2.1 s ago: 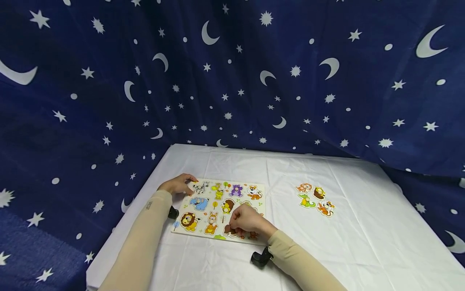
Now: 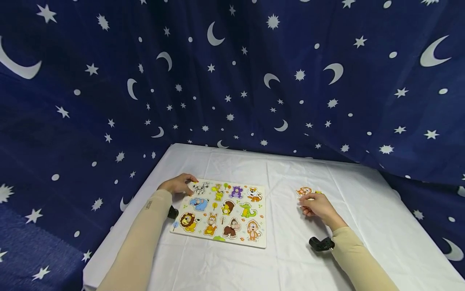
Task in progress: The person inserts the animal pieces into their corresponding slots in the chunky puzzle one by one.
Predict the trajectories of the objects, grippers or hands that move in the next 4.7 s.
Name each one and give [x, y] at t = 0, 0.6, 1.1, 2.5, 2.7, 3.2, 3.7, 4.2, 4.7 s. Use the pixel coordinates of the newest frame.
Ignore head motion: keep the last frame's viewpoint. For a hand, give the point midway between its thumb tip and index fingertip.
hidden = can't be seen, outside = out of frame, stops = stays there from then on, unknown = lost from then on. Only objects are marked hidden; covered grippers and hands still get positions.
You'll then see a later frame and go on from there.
green crocodile puzzle piece: hidden [306, 205] [301, 205] [248, 210] stops
right hand: [306, 205] [312, 206] [306, 207] [255, 212] [253, 212] [250, 212] [251, 212] [275, 205] [312, 207]

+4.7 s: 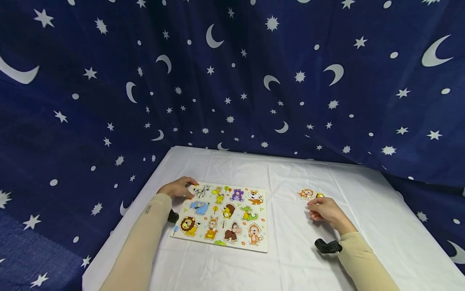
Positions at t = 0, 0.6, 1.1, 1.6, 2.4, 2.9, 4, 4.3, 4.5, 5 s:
orange tiger puzzle piece: [327, 215] [326, 215] [325, 215] [313, 213] [297, 209] [287, 206] [264, 197] [258, 197] stops
right hand: [314, 209] [332, 216] [332, 216] [319, 214] [302, 210] [291, 207] [268, 198] [263, 198] [261, 197] [258, 199]

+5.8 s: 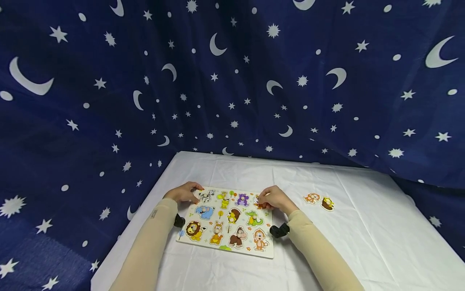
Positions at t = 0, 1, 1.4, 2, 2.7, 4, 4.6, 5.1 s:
light orange monkey puzzle piece: [312, 198] hidden hidden [311, 200] [309, 200] [286, 210] [278, 220] [271, 224]
right hand: [265, 203] [302, 200] [312, 198] [317, 200] [316, 199] [291, 210] [282, 220] [275, 226]

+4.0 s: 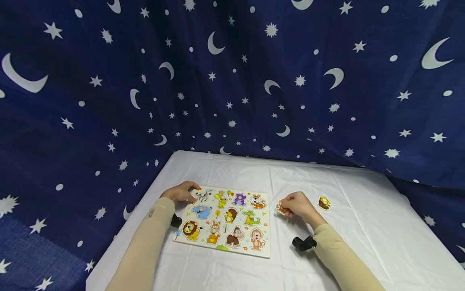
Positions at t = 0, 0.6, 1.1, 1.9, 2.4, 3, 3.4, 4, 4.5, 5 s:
light orange monkey puzzle piece: [283, 209] [275, 220] [268, 224] [258, 235] [256, 239] stops
right hand: [288, 209] [279, 220] [272, 225] [264, 238] [260, 242] [260, 246] [260, 246] [264, 237] [282, 221] [303, 210]

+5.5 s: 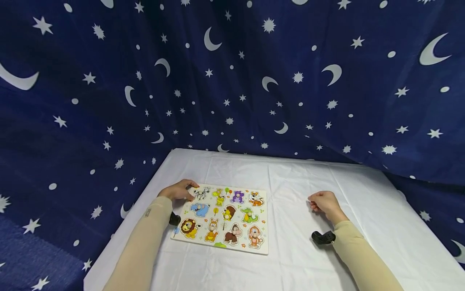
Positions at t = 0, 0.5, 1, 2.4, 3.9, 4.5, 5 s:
brown and yellow hedgehog puzzle piece: [320, 200] [318, 200] [320, 199] [307, 195] [282, 204] [276, 208] [269, 208]
right hand: [316, 201] [324, 200] [326, 202] [314, 198] [290, 205] [283, 208] [277, 208]

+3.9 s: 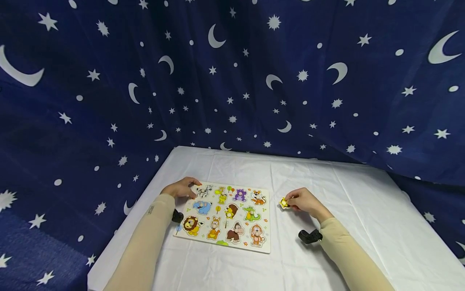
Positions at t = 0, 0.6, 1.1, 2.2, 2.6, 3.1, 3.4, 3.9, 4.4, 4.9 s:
brown and yellow hedgehog puzzle piece: [285, 203] [279, 207] [272, 207] [252, 206] [248, 205] [242, 208] [237, 210] [232, 212] stops
right hand: [292, 204] [285, 207] [279, 207] [258, 207] [253, 205] [248, 208] [243, 211] [238, 212] [234, 213] [233, 213]

